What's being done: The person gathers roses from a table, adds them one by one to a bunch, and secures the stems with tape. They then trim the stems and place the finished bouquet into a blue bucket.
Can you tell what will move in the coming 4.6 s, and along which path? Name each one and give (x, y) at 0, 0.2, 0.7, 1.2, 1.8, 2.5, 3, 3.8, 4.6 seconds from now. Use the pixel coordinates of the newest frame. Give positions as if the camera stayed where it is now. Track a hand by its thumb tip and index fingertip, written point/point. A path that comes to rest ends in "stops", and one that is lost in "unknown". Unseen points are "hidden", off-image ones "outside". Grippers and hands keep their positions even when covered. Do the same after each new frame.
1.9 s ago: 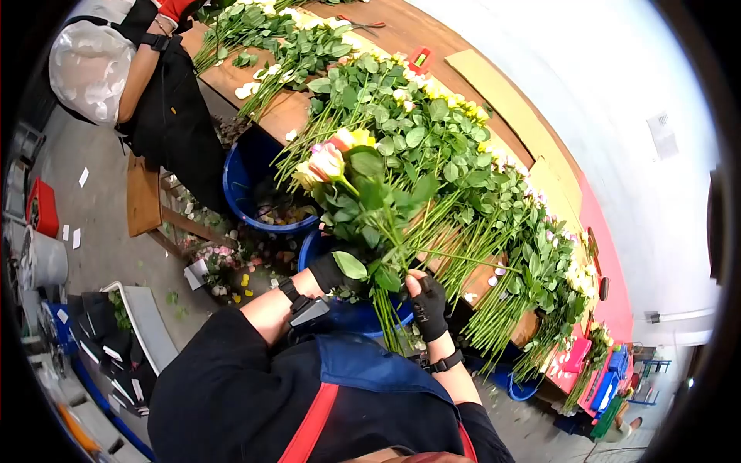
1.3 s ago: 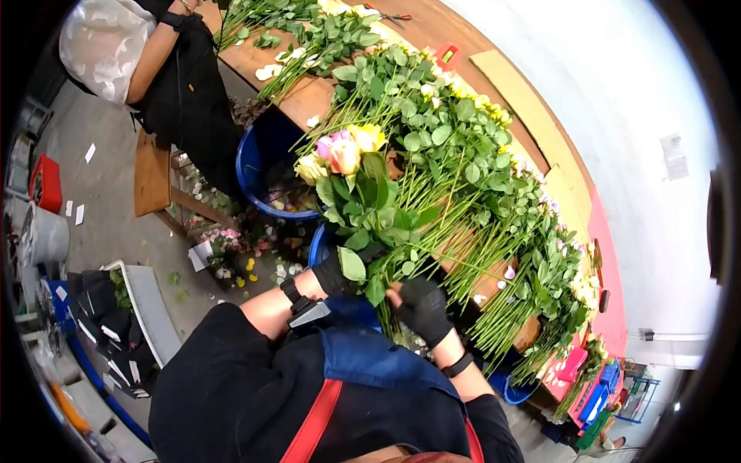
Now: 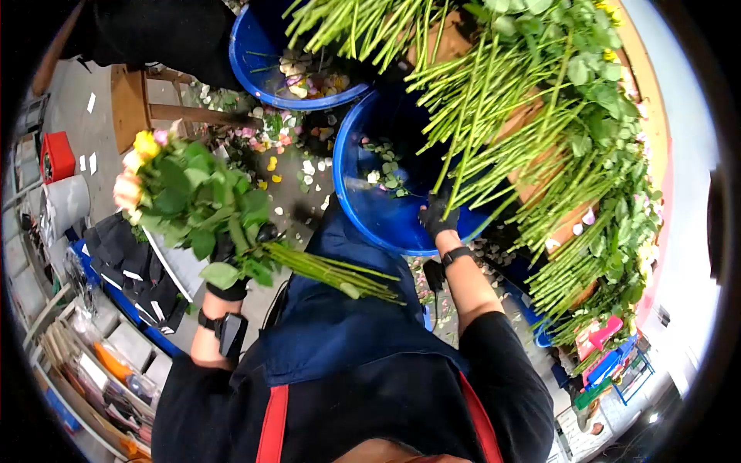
bouquet of mixed-color roses: (208, 214) (207, 232) (223, 237) (190, 292) (454, 174) (524, 415) (525, 424) (581, 380) (591, 371)
single pale pink rose: (391, 176) (391, 176) (396, 176) (351, 234) hidden hidden hidden hidden hidden
left hand: (221, 248)/(231, 238) (218, 259)/(225, 251) (236, 245)/(241, 237) (213, 293)/(219, 275) (418, 275)/(445, 242) (492, 408)/(502, 402) (501, 419)/(503, 417) (570, 398)/(572, 394) (588, 378)/(589, 375)
right hand: (424, 211)/(431, 200) (429, 195)/(436, 190) (432, 171)/(437, 172) (443, 326)/(443, 319) (454, 369)/(492, 328) (512, 444)/(528, 433) (518, 446)/(529, 437) (551, 399)/(555, 395) (582, 385)/(585, 377)

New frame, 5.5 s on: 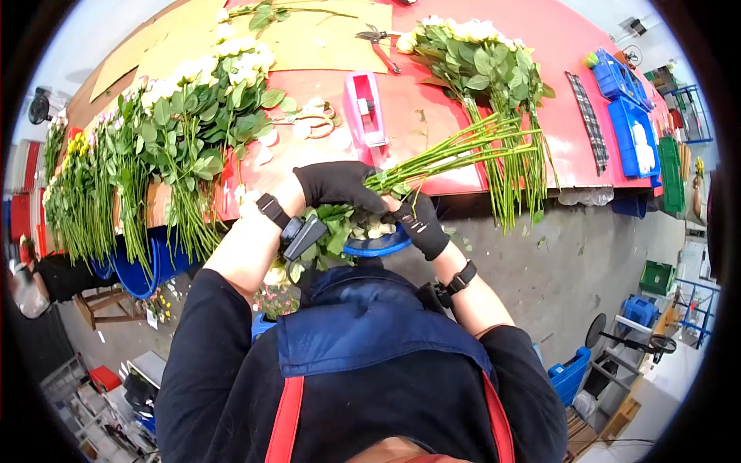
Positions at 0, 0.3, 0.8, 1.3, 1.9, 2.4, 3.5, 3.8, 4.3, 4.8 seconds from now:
bouquet of mixed-color roses: (347, 208) (350, 201) (325, 195) (322, 182) (363, 236) (329, 206) (289, 185) (383, 85) (531, 81) (501, 81)
left hand: (381, 211)/(386, 200) (390, 207)/(371, 203) (385, 200)/(363, 186) (375, 185)/(357, 176) (403, 236)/(383, 235) (392, 228)/(372, 198) (372, 223)/(365, 204) (458, 177)/(487, 143) (419, 206)/(424, 171) (279, 265)/(270, 243)
right hand: (386, 202)/(386, 199) (391, 203)/(393, 196) (381, 180)/(382, 173) (394, 174)/(375, 179) (393, 207)/(389, 190) (429, 212)/(417, 200) (478, 210)/(503, 191) (484, 226)/(495, 212) (536, 168)/(542, 167) (349, 157)/(349, 151)

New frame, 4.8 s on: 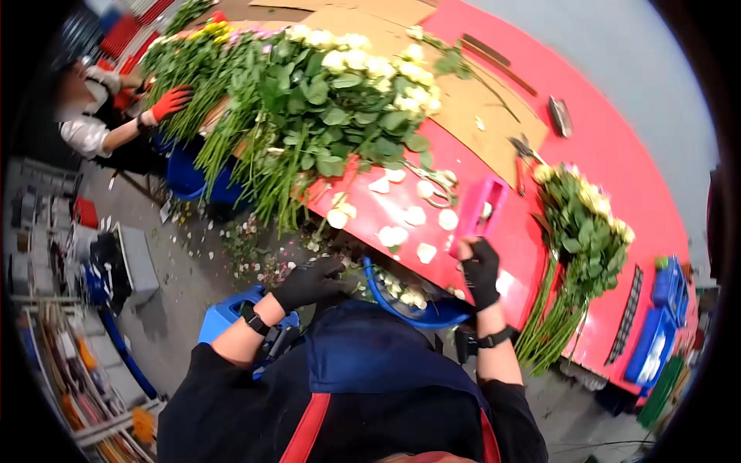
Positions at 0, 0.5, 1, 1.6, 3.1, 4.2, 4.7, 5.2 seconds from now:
bouquet of cream, yellow and purple roses: hidden hidden (288, 108) (274, 77) (168, 132) (121, 149) (119, 138) (116, 113)
left hand: (340, 287)/(344, 263) (232, 209)/(236, 204) (208, 233)/(211, 225) (194, 217)/(198, 210) (150, 161)/(158, 146) (122, 168)/(125, 160) (126, 144)/(130, 135) (117, 113)/(123, 115)
right hand: (457, 249)/(458, 244) (269, 176)/(275, 175) (259, 136)/(264, 141) (256, 130)/(262, 131) (192, 183)/(198, 180) (127, 162)/(131, 166) (125, 129)/(133, 133) (157, 80)/(162, 77)

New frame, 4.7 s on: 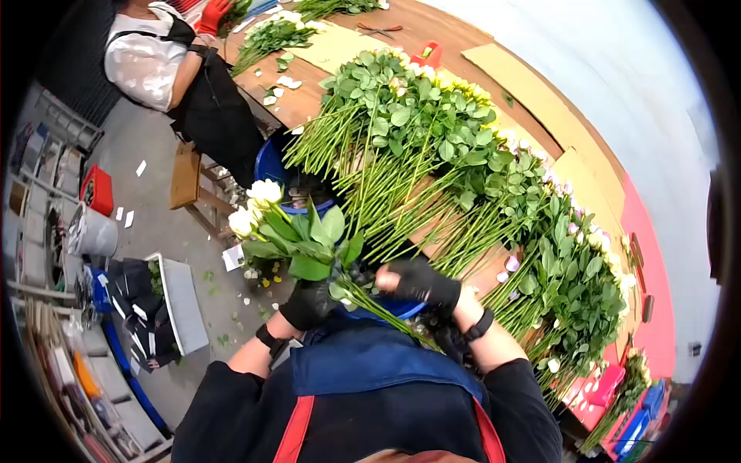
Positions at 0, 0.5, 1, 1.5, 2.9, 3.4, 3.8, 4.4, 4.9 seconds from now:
bouquet of cream, yellow and purple roses: (301, 249) (272, 161) (275, 144) (288, 138) (301, 134) (314, 130) (324, 130) (352, 148) (360, 160)
left hand: (343, 287)/(347, 262) (291, 176)/(309, 188) (289, 157)/(301, 159) (292, 155)/(304, 154) (298, 179)/(316, 164) (311, 172)/(324, 164) (323, 176)/(339, 163) (336, 190)/(352, 171) (345, 211)/(365, 193)
right hand: (380, 281)/(384, 281) (404, 150)/(416, 150) (358, 141)/(366, 145) (310, 227)/(318, 227) (424, 155)/(424, 166) (437, 202)/(445, 212) (441, 198)/(442, 204) (349, 225)/(357, 225) (355, 221)/(360, 230)

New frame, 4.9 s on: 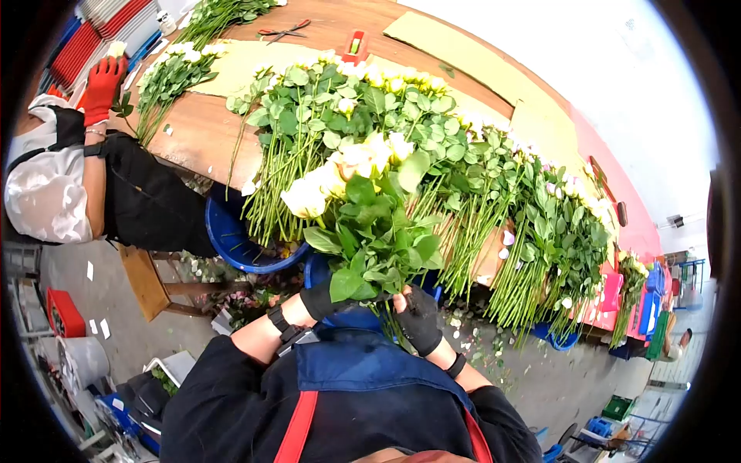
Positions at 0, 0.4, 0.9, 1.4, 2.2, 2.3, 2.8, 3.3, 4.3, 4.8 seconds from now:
bouquet of cream, yellow and purple roses: (365, 226) (381, 227) (403, 235) (399, 240) (422, 247) (412, 249) (437, 246) (461, 243) (474, 247) (495, 252)
left hand: (379, 291)/(388, 262) (386, 279)/(400, 257) (406, 295)/(423, 274) (416, 295)/(423, 271) (417, 274)/(435, 263) unknown
right hand: (393, 295)/(400, 300) (404, 308)/(406, 300) (439, 303)/(433, 293) (484, 202)/(489, 207) (447, 328)/(449, 319) (445, 329)/(445, 319) (482, 309)/(478, 304) (545, 275)/(551, 275) (553, 281)/(556, 281) (582, 304)/(583, 302)

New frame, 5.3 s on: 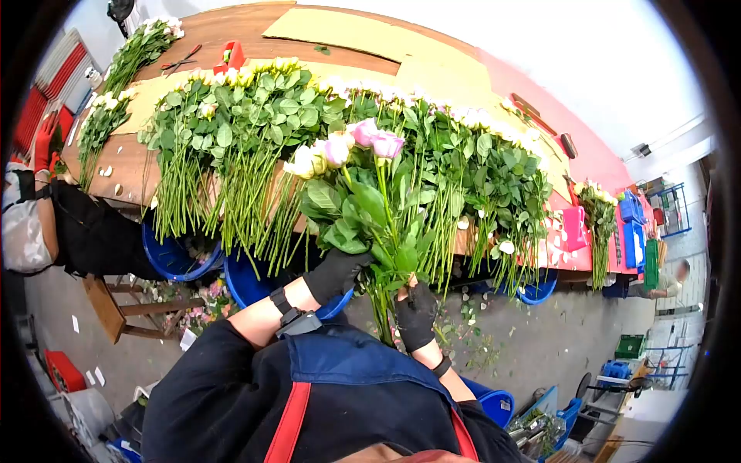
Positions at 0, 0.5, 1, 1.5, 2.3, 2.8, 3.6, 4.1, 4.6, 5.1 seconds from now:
bouquet of cream, yellow and purple roses: (359, 208) (301, 231) (349, 296) (431, 302) (529, 374) (543, 370) (554, 259) (538, 253) (542, 260) (547, 264)
left hand: (375, 255)/(380, 240) (315, 284)/(333, 277) (349, 335)/(366, 327) (413, 331)/(426, 329) (509, 381)/(511, 385) (543, 334)/(544, 340) unknown
right hand: (402, 291)/(406, 272) (336, 330)/(341, 299) (328, 352)/(342, 347) (439, 387)/(468, 374) (482, 392)/(496, 380) (525, 375)/(533, 370) (541, 302)/(544, 288) (543, 302)/(544, 290) (555, 286)/(548, 282) (554, 291)/(554, 282)

